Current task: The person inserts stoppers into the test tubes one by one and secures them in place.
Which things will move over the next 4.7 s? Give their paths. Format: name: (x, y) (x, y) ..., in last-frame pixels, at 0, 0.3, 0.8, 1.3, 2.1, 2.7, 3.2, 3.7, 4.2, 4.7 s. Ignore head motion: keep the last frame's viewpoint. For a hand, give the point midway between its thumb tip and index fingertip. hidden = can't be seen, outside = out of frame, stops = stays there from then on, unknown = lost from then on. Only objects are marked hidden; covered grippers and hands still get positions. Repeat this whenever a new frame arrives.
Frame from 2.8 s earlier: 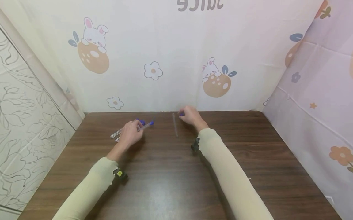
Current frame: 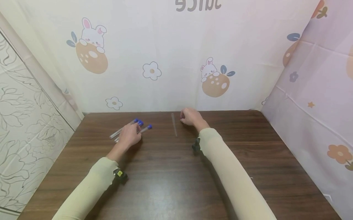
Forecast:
clear test tube with blue stopper: (140, 132) (139, 132) (138, 132) (139, 130) hidden hidden hidden (131, 133) stops
small blue stopper: hidden hidden hidden hidden hidden (188, 109) (194, 108) (195, 108) (194, 107) (192, 109)
left hand: (144, 133) (144, 133) (143, 133) (142, 131) (145, 125) (151, 122) (157, 120) (163, 117) (167, 118) (171, 118)
right hand: (187, 119) (188, 120) (187, 119) (186, 117) (185, 113) (189, 112) (195, 110) (197, 109) (196, 108) (195, 110)

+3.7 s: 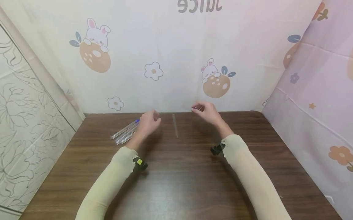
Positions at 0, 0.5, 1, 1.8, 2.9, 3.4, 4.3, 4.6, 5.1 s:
clear test tube: (175, 125) (175, 125) (175, 125) (175, 125) (173, 124) (172, 124) (170, 122) (169, 121) (168, 116)
left hand: (164, 117) (168, 118) (172, 118) (176, 119) (179, 123) (177, 124) (177, 119) (176, 116) (175, 113)

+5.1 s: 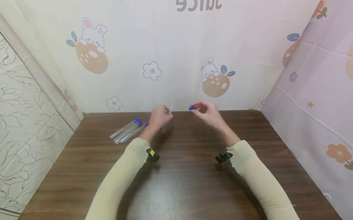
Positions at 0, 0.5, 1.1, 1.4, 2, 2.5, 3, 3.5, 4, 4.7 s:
clear test tube: (168, 117) (165, 115) (161, 115) (159, 115) (155, 116) (153, 116) (152, 118) (151, 117) (153, 118) (158, 119)
small blue stopper: (192, 108) (193, 110) (194, 111) (195, 112) (195, 113) (197, 114) (197, 114) (198, 113) (196, 115) (192, 116)
left hand: (175, 114) (173, 113) (168, 114) (166, 114) (161, 115) (160, 117) (159, 118) (157, 117) (159, 118) (164, 119)
right hand: (197, 109) (198, 110) (199, 112) (200, 112) (201, 114) (203, 114) (203, 116) (204, 115) (202, 117) (198, 118)

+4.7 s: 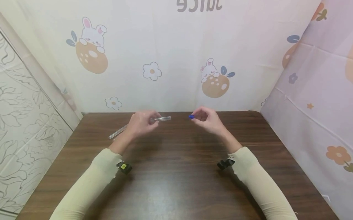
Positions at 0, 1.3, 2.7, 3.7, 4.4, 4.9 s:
clear test tube: (157, 119) (164, 120) (166, 121) (167, 123) stops
small blue stopper: (191, 117) (185, 119) (182, 120) (182, 122) stops
left hand: (163, 119) (170, 121) (173, 122) (175, 125) stops
right hand: (198, 118) (191, 121) (189, 120) (189, 124) stops

